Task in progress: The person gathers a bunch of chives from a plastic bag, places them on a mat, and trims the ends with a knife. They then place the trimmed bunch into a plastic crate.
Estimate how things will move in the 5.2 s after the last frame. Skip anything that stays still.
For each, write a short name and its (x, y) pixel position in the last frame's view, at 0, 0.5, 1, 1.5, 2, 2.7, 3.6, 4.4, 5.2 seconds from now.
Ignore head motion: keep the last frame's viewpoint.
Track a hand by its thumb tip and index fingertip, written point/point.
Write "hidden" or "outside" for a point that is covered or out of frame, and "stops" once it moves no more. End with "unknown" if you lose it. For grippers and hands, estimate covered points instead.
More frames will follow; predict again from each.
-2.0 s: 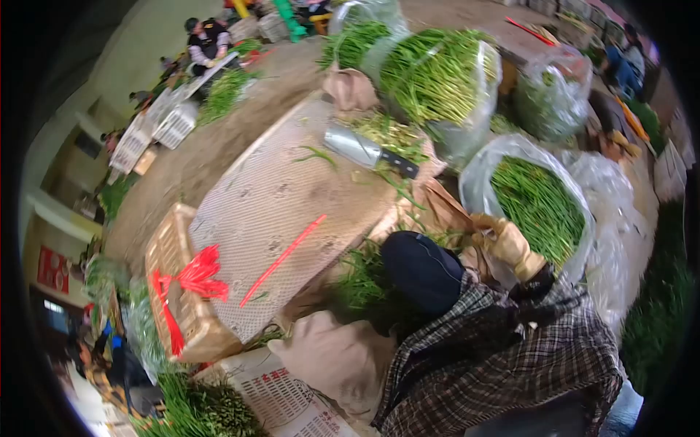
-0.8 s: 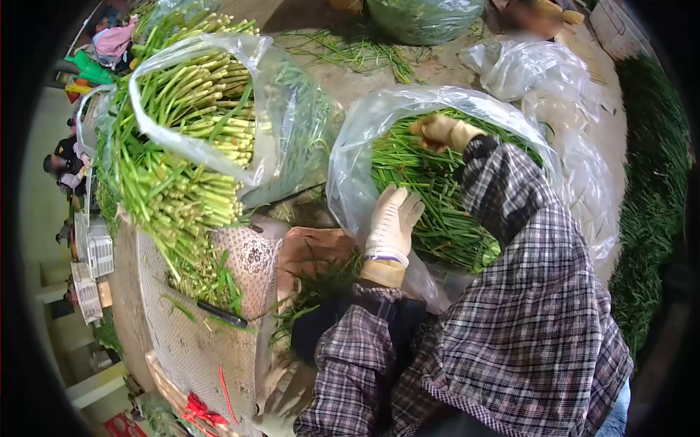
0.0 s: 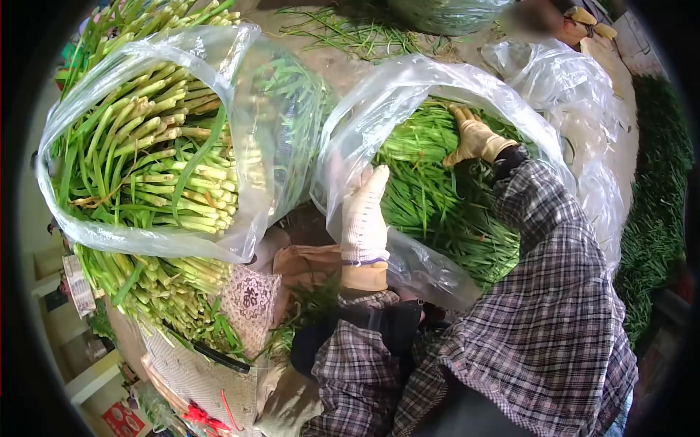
bunch of green chives: (440, 140) (465, 161) (460, 212) (452, 217) (450, 239) (452, 249) (464, 259) (510, 335) hidden
clear plastic bag of chives: (432, 175) (451, 194) (458, 239) stops
left hand: (380, 173)/(364, 158) (390, 195)/(402, 190) (394, 232)/(389, 216) (374, 221)/(400, 214) (386, 235)/(391, 220) (402, 255)/(385, 228) (390, 244)/(379, 234) (499, 372)/(501, 318) unknown
right hand: (447, 163)/(453, 100) (455, 187)/(462, 134) (439, 214)/(450, 182) (422, 225)/(430, 187) (408, 218)/(406, 205) (429, 191)/(435, 142) (411, 293)/(417, 269) (518, 380)/(506, 284) unknown

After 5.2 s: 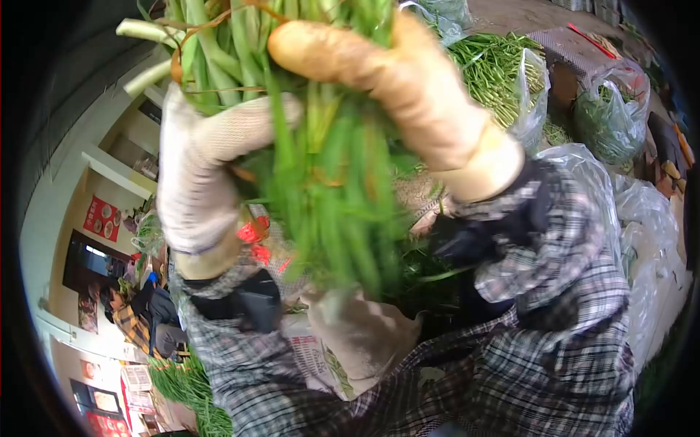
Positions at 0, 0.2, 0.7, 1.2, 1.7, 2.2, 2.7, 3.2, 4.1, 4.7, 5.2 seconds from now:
black-handled cleaver: (416, 156) (416, 156) (416, 156) (410, 150) (420, 123) (406, 158) (410, 158) (407, 152) (403, 143) stops
bunch of green chives: (317, 120) (319, 151) (322, 193) (321, 190) (334, 187) (327, 189) (326, 188) (326, 191) (328, 212) (320, 218) (293, 183)
left hand: (289, 97)/(283, 44) (310, 139)/(306, 81) (367, 206)/(346, 152) (362, 192)/(350, 151) (377, 182)/(363, 152) (378, 181)/(363, 154) (379, 182)/(367, 155) (379, 181)/(367, 154) (365, 218)/(374, 207) (340, 202)/(361, 188) (286, 227)/(289, 198)
right hand: (275, 45)/(268, 19) (340, 143)/(333, 118) (377, 202)/(390, 201) (429, 168)/(436, 152) (432, 154)/(438, 147) (425, 186)/(425, 181) (427, 176)/(432, 172) (408, 170)/(413, 168) (361, 166)/(360, 136) (359, 179)/(384, 170) (326, 164)/(328, 163)

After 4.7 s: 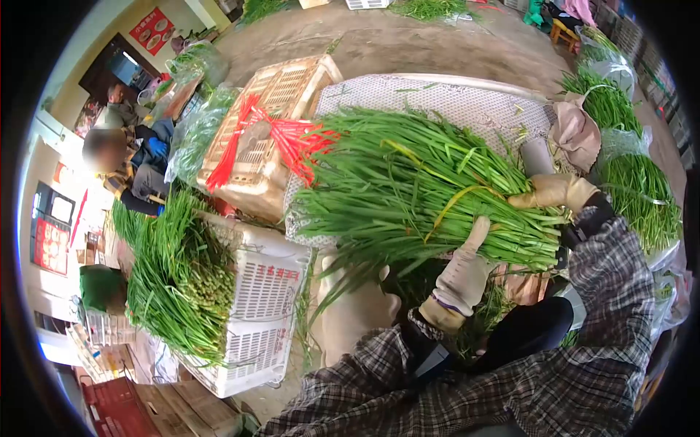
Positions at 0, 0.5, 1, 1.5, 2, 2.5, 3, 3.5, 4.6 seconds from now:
bunch of green chives: (421, 194) (481, 182) (395, 250) (121, 309) (170, 295) (159, 290) (159, 270) (159, 270) hidden
clear plastic bag of chives: (580, 349) (580, 349) (580, 349) (580, 349) (580, 349) (580, 349) (580, 349) (580, 349) (566, 366)
single red tie strip: hidden (413, 199) (413, 199) (413, 199) (413, 199) (413, 199) (413, 199) (422, 174) hidden
left hand: (482, 224)/(501, 216) (505, 346)/(536, 291) (323, 397)/(335, 337) (119, 337)/(122, 320) (169, 341)/(148, 317) (191, 339)/(152, 318) (182, 328)/(144, 305) (403, 194)/(407, 173) (518, 391)/(534, 391)
right hand: (509, 207)/(521, 203) (613, 316)/(571, 241) (448, 379)/(474, 304) (153, 374)/(157, 350) (235, 377)/(235, 361) (274, 396)/(273, 376) (382, 364)/(384, 340) (524, 419)/(532, 411) (505, 390)/(510, 386)

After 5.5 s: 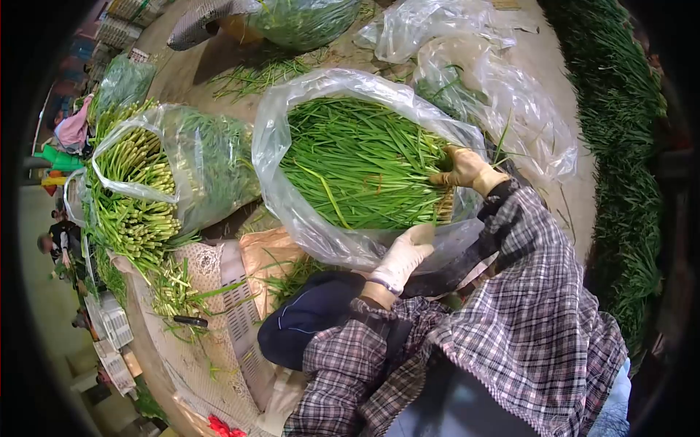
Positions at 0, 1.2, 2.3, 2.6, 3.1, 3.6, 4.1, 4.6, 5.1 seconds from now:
bunch of green chives: (366, 180) (384, 194) (352, 207) (342, 209) (356, 305) (128, 426) (217, 391) (208, 396) (211, 390)
left hand: (432, 249)/(431, 229) (410, 235)/(416, 235) (365, 246)/(362, 247) (369, 249)/(363, 245) (411, 321)/(416, 302) outside (197, 386)/(195, 364) (207, 403)/(220, 378) (193, 384)/(172, 367)
right hand: (434, 175)/(444, 155) (433, 208)/(436, 205) (392, 235)/(375, 247) (393, 254)/(381, 257) (443, 294)/(421, 296) outside/(218, 427) (199, 372)/(182, 352) (204, 357)/(185, 350) (208, 369)/(185, 354)

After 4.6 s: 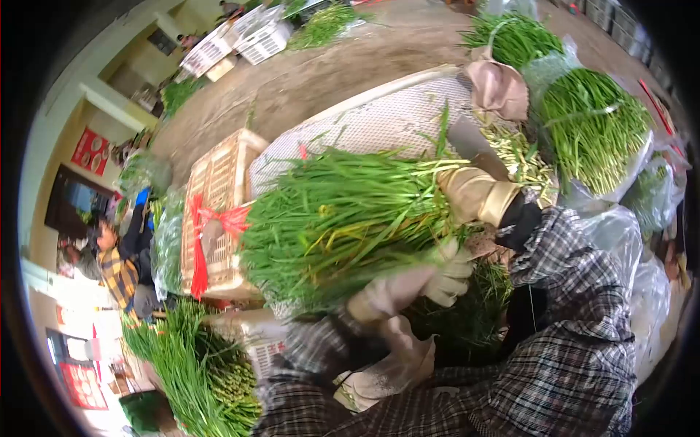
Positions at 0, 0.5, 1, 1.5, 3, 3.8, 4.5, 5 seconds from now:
black-handled cleaver: (481, 153) (481, 153) (500, 172) (509, 160) (480, 203) (472, 177) (466, 157) (469, 143)
bunch of green chives: (355, 219) (374, 219) (387, 215) (399, 211) (389, 212) (392, 217) (395, 210) (381, 216)
left hand: (440, 260)/(465, 262) (429, 216)/(404, 161) (413, 242)/(402, 170) (430, 231)/(411, 156) (435, 234)/(416, 176) (435, 233)/(414, 167) (431, 219)/(408, 154) (434, 220)/(414, 149)
right hand: (454, 220)/(444, 185) (458, 236)/(445, 189) (520, 204)/(536, 180) (517, 193)/(523, 186) (512, 248)/(510, 236) (474, 221)/(472, 205) (492, 187)/(493, 188) (479, 162)/(493, 155)

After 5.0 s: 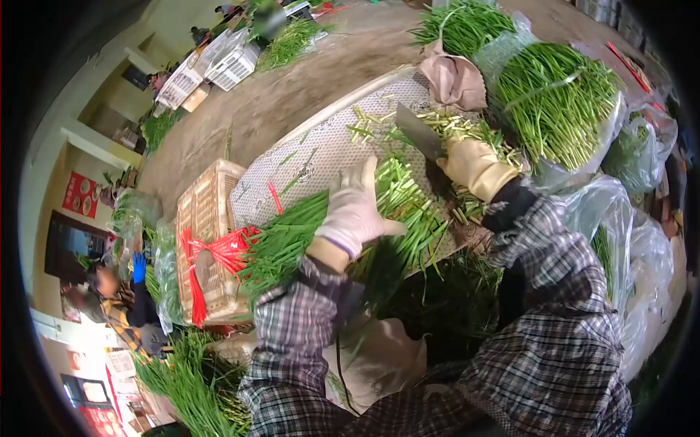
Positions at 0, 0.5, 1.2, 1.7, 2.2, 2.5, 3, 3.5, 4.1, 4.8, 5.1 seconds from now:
bunch of green chives: (345, 229) (321, 266) (253, 393) outside outside outside outside hidden hidden hidden hidden
clear plastic bag of chives: (596, 229) (596, 229) (596, 229) (596, 229) (596, 229) (596, 229) (596, 229) (604, 278) (585, 271) (576, 274) (578, 273)
left hand: (399, 225)/(369, 159) (395, 268)/(416, 238) outside/(333, 402) outside outside/(233, 436) outside (516, 353)/(528, 316) (566, 341)/(581, 314) (525, 302)/(530, 296) (536, 331)/(532, 327) (555, 308)/(546, 309)
right hand: (439, 160)/(454, 149) (356, 208)/(341, 162) outside/(356, 330) outside/(217, 415) outside/(243, 431) (398, 375)/(384, 365) (562, 345)/(591, 318) (540, 313)/(537, 313) (550, 319)/(548, 312) (563, 331)/(566, 332) (546, 322)/(543, 321)

